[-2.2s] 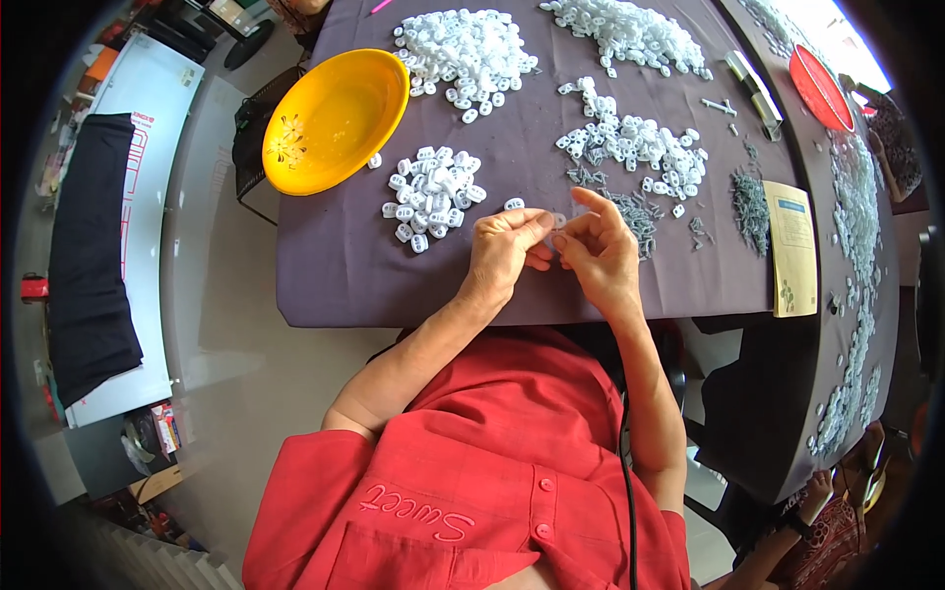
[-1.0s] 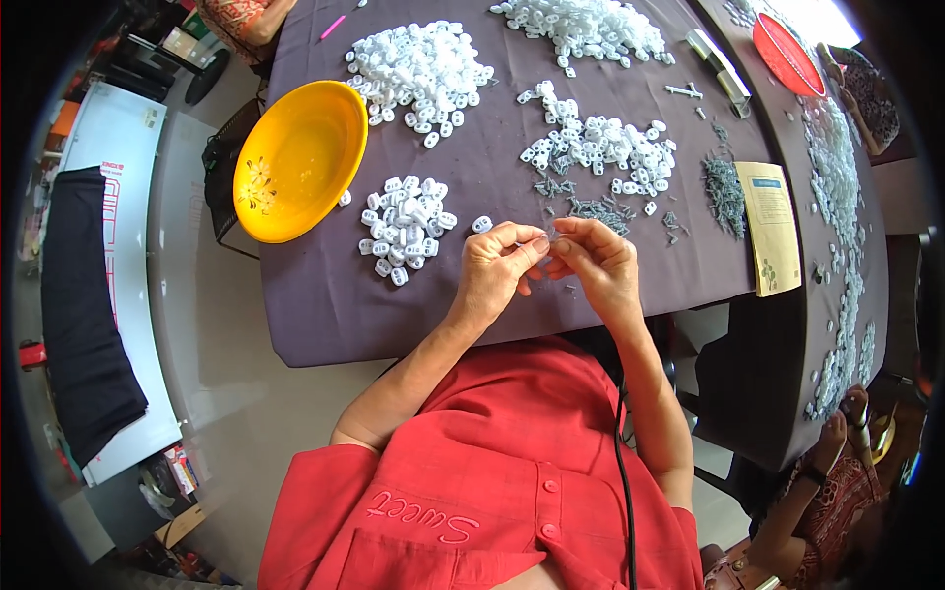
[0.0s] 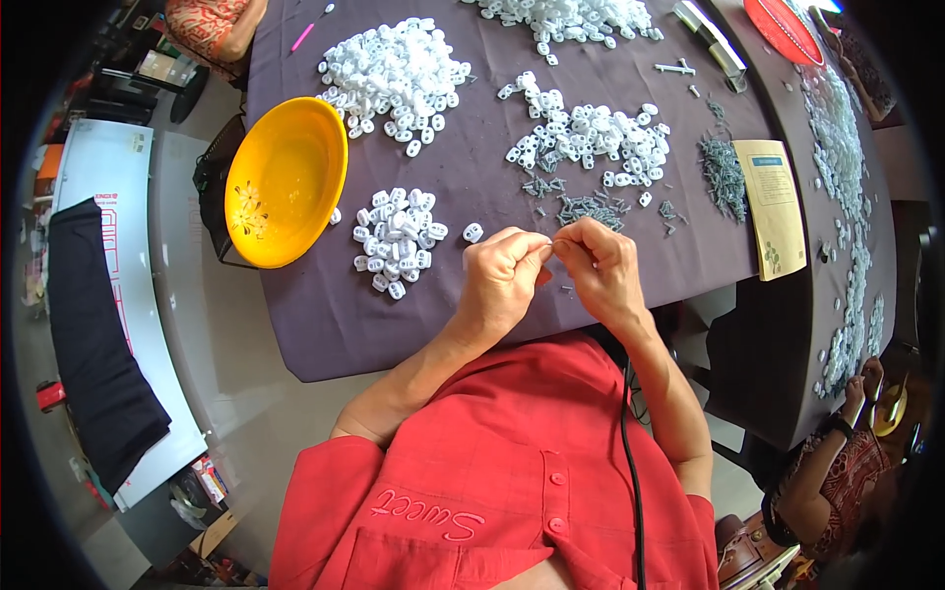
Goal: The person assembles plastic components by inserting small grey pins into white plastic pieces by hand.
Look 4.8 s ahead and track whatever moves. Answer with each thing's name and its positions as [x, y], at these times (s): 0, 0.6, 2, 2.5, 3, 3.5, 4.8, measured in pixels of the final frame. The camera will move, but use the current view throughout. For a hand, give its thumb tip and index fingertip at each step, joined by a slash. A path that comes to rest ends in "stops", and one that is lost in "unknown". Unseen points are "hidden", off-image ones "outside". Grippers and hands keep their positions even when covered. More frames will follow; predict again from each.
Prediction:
white plastic piece: [549, 245] [555, 233] [569, 229] [581, 229] [579, 233] [578, 233] [575, 220]
white plastic piece: hidden hidden hidden [605, 210] [602, 220] [591, 224] [583, 221]
left hand: [546, 244]/[549, 245] [549, 231]/[556, 235] [564, 225]/[567, 229] [574, 218]/[579, 222] [575, 225]/[579, 228] [573, 226]/[576, 232] [574, 218]/[579, 220]
right hand: [563, 244]/[561, 243] [568, 241]/[560, 223] [626, 188]/[627, 180] [607, 218]/[604, 207] [608, 218]/[597, 207] [597, 222]/[586, 209] [585, 221]/[580, 205]

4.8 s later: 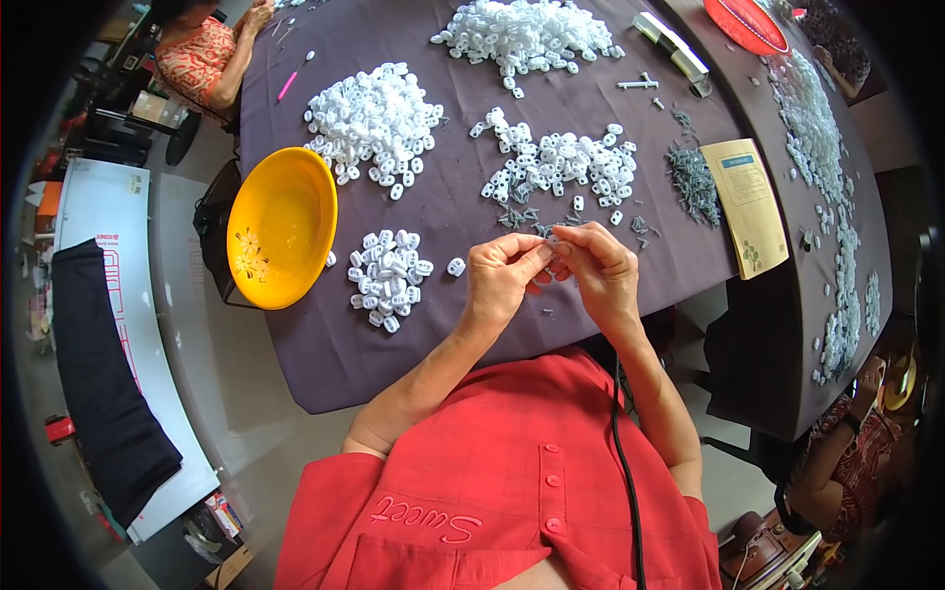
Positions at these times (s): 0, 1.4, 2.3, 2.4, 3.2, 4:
white plastic piece: [549, 246] [547, 257] hidden hidden [495, 278] [459, 296]
left hand: [548, 244]/[554, 246] [540, 245]/[549, 254] [512, 281]/[523, 287] [510, 281]/[521, 287] [488, 282]/[486, 275] [579, 203]/[569, 200]
right hand: [558, 246]/[553, 231] [545, 265]/[546, 242] [521, 292]/[520, 279] [519, 293]/[518, 278] [520, 270]/[518, 265] [603, 262]/[607, 259]

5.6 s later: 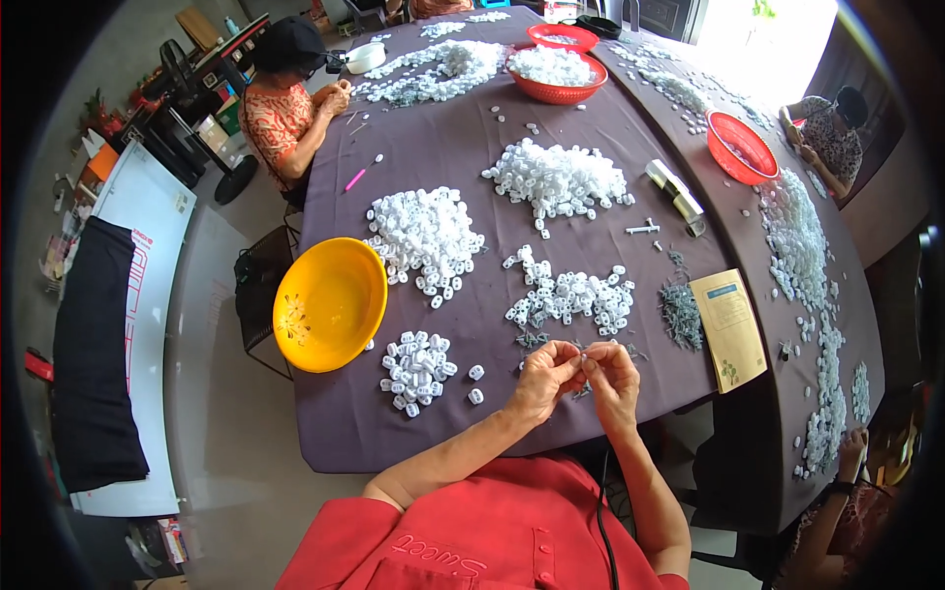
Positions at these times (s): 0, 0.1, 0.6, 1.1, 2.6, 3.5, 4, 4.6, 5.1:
white plastic piece: [582, 355] [576, 357] [564, 354] [554, 351] [553, 358] [516, 383] [514, 372] [526, 367] [528, 367]
left hand: [578, 353]/[578, 353] [572, 353]/[574, 354] [557, 355]/[565, 351] [547, 352]/[552, 347] [548, 357]/[552, 352] [515, 385]/[517, 384] [511, 369]/[513, 369] [521, 365]/[523, 364] [523, 365]/[526, 366]
right hand: [587, 360]/[590, 356] [580, 362]/[584, 356] [569, 354]/[571, 351] [575, 349]/[574, 342] [559, 364]/[557, 355] [544, 371]/[541, 365] [536, 363]/[536, 357] stops

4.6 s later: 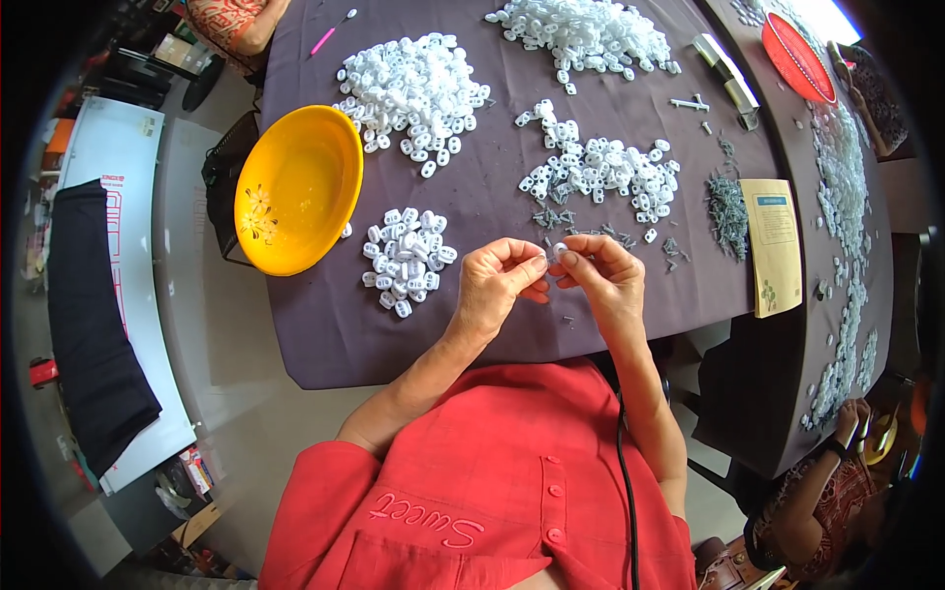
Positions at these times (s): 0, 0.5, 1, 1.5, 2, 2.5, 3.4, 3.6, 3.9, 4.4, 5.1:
white plastic piece: [560, 252] [561, 251] [554, 254] [561, 250] [557, 257] [564, 261] [558, 271] [556, 269] [556, 265] hidden hidden
left hand: [539, 257]/[542, 255] [542, 256]/[545, 257] [546, 258]/[548, 257] [547, 252]/[553, 250] [548, 258]/[553, 255] [548, 260]/[557, 259] [546, 256]/[559, 265] [544, 253]/[557, 262] [544, 256]/[555, 263] stops
right hand: [567, 253]/[565, 243] [567, 254]/[565, 244] [561, 258]/[560, 245] [563, 261]/[562, 240] [562, 268]/[563, 252] [567, 274]/[568, 250] [555, 279]/[556, 255] [554, 279]/[554, 250] [550, 278]/[553, 248] [554, 276]/[556, 257] [553, 277]/[555, 262]

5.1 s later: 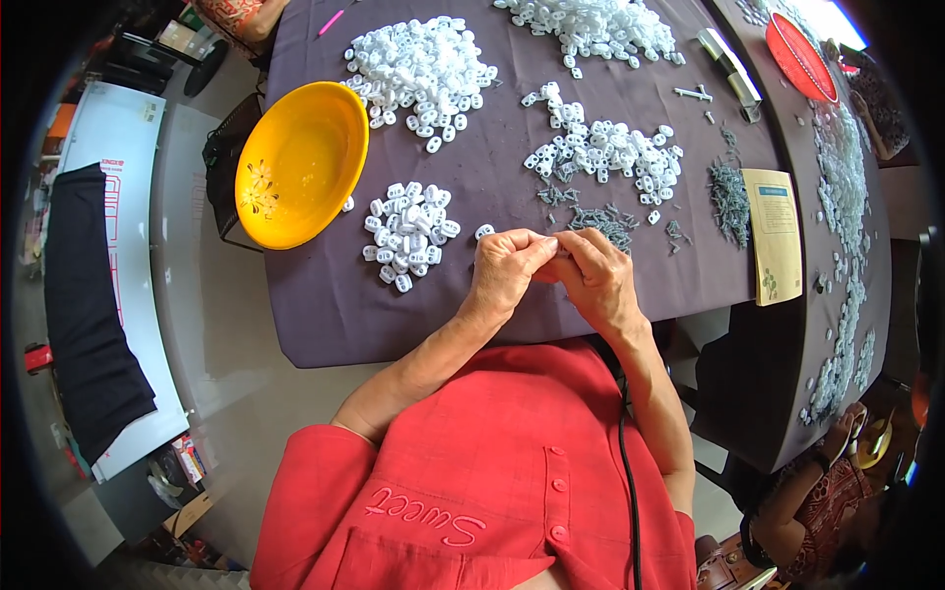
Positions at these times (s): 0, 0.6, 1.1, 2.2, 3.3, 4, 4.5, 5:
white plastic piece: [561, 251] [556, 243] [549, 242] [548, 272] [559, 267] [466, 227] stops
left hand: [549, 238]/[558, 248] [541, 236]/[553, 240] [535, 236]/[547, 239] [544, 265]/[542, 269] [555, 266]/[551, 267] [536, 248]/[530, 246] [493, 257]/[499, 243] [557, 266]/[560, 256]
right hand: [557, 253]/[560, 238] [556, 252]/[558, 226] [556, 253]/[556, 225] [678, 260]/[680, 254] [660, 203]/[663, 200] [646, 228]/[649, 224] [614, 260]/[619, 250] [621, 260]/[624, 249]

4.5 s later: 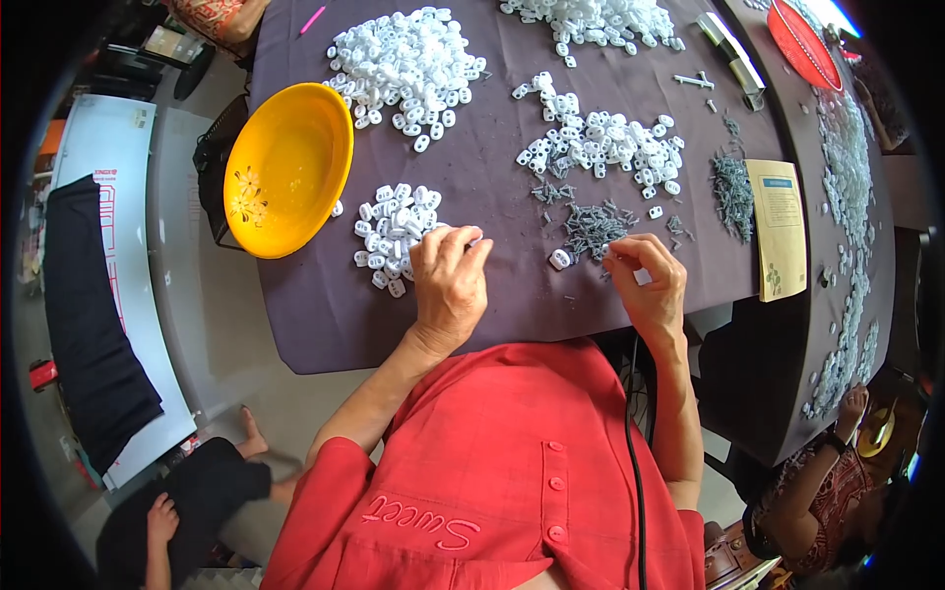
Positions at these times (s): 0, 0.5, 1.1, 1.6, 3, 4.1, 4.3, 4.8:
white plastic piece: hidden hidden hidden [530, 163] [625, 255] [568, 254] [570, 252] [594, 249]
left hand: [485, 259]/[491, 245] [552, 265]/[555, 256] [523, 175]/[530, 165] [527, 170]/[526, 166] [621, 262]/[627, 255] [563, 251]/[565, 245] [564, 251]/[567, 245] [588, 247]/[590, 241]
right hand: [611, 258]/[616, 248] [619, 258]/[622, 247] [616, 258]/[617, 245] [656, 244]/[657, 232] [636, 261]/[636, 244] [637, 225]/[641, 225] stops

